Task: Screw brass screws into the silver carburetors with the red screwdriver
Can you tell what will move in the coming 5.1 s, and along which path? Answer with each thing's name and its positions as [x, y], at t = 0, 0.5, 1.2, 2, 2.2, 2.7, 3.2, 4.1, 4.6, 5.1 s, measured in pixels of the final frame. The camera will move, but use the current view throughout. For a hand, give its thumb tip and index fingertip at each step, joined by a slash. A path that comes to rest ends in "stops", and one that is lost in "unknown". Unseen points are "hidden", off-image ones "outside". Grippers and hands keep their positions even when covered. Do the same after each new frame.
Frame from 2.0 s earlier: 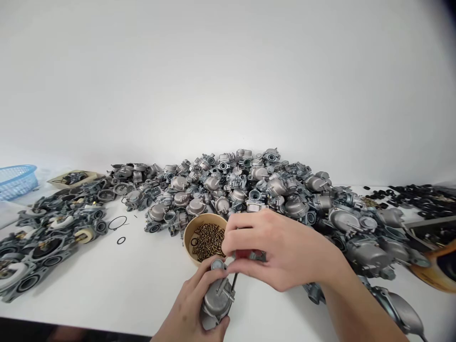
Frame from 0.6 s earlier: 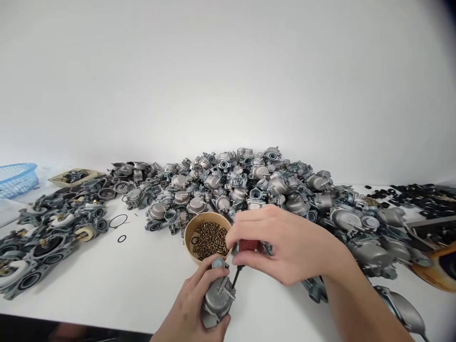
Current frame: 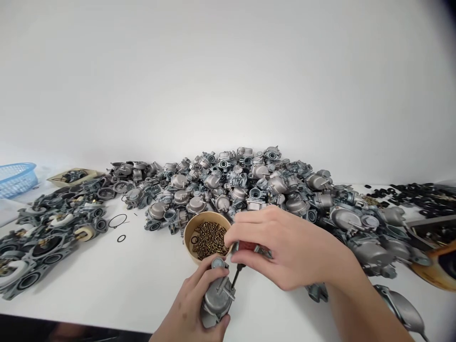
red-handled screwdriver: [243, 257] [243, 257] [243, 258] [241, 266] [240, 264] [243, 255] [257, 245] [254, 244] [259, 239] [255, 243]
right hand: [233, 253]/[231, 256] [232, 258]/[231, 256] [227, 256]/[224, 248] [241, 275]/[215, 266] [232, 271]/[213, 256] [223, 260]/[238, 251] [250, 234]/[249, 222] [261, 242]/[261, 209] [259, 237]/[274, 208] [252, 242]/[268, 211]

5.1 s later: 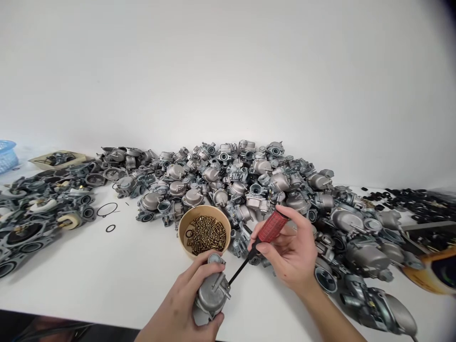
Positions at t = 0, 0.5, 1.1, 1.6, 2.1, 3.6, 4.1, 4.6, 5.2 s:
red-handled screwdriver: [259, 244] [259, 246] [260, 247] [258, 252] [224, 267] [251, 243] [254, 245] [256, 246] [252, 251]
right hand: [255, 242]/[276, 210] [256, 245]/[275, 211] [256, 246]/[277, 211] [268, 260]/[274, 219] [229, 250]/[201, 259] [234, 241]/[229, 229] [250, 241]/[245, 237] [248, 248]/[258, 243] [227, 247]/[253, 246]

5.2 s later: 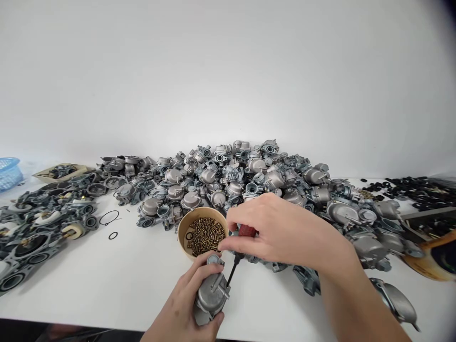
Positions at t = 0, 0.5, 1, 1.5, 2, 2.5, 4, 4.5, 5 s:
right hand: [217, 245]/[243, 242] [228, 244]/[232, 241] [232, 245]/[224, 243] [240, 248]/[224, 251] [246, 247]/[224, 246] [249, 243]/[223, 238] [233, 235]/[229, 234] [227, 251]/[228, 251] [227, 246]/[227, 252]

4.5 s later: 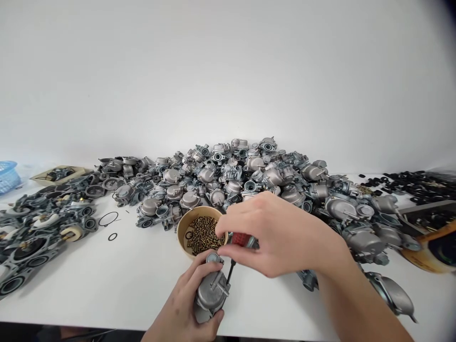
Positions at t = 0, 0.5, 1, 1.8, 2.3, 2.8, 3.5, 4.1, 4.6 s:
left hand: [210, 308]/[216, 266] [209, 308]/[216, 267] [210, 308]/[217, 267] [209, 307]/[216, 266] [209, 307]/[216, 264] [208, 309]/[214, 262] [208, 309]/[209, 256] stops
right hand: [224, 249]/[226, 249] [224, 244]/[225, 250] [226, 240]/[219, 246] [224, 259]/[216, 255] [223, 259]/[218, 253] [225, 252]/[223, 247] [243, 253]/[216, 247] [249, 256]/[218, 253] [253, 259]/[229, 257]

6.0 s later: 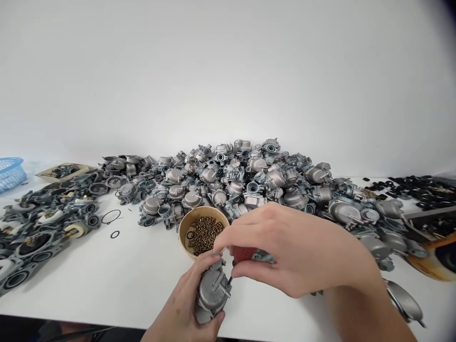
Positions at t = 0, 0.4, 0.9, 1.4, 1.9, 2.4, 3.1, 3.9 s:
red-handled screwdriver: [239, 259] [237, 263] [234, 268] [236, 256] [236, 262] [237, 261] stops
right hand: [235, 266]/[217, 264] [249, 281]/[201, 295] [233, 273]/[203, 276] [233, 264]/[225, 264] [231, 275]/[227, 276] [235, 275]/[236, 278] [236, 270]/[230, 278] [235, 269]/[231, 274]

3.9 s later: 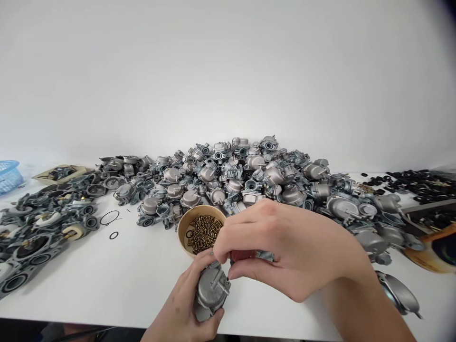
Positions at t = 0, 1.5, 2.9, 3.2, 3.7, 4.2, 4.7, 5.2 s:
right hand: [234, 267]/[229, 272] [236, 266]/[235, 275] [237, 268]/[236, 277] [234, 271]/[236, 278] [234, 271]/[238, 277] [234, 271]/[236, 279] [235, 273]/[233, 279] [240, 270]/[232, 281]

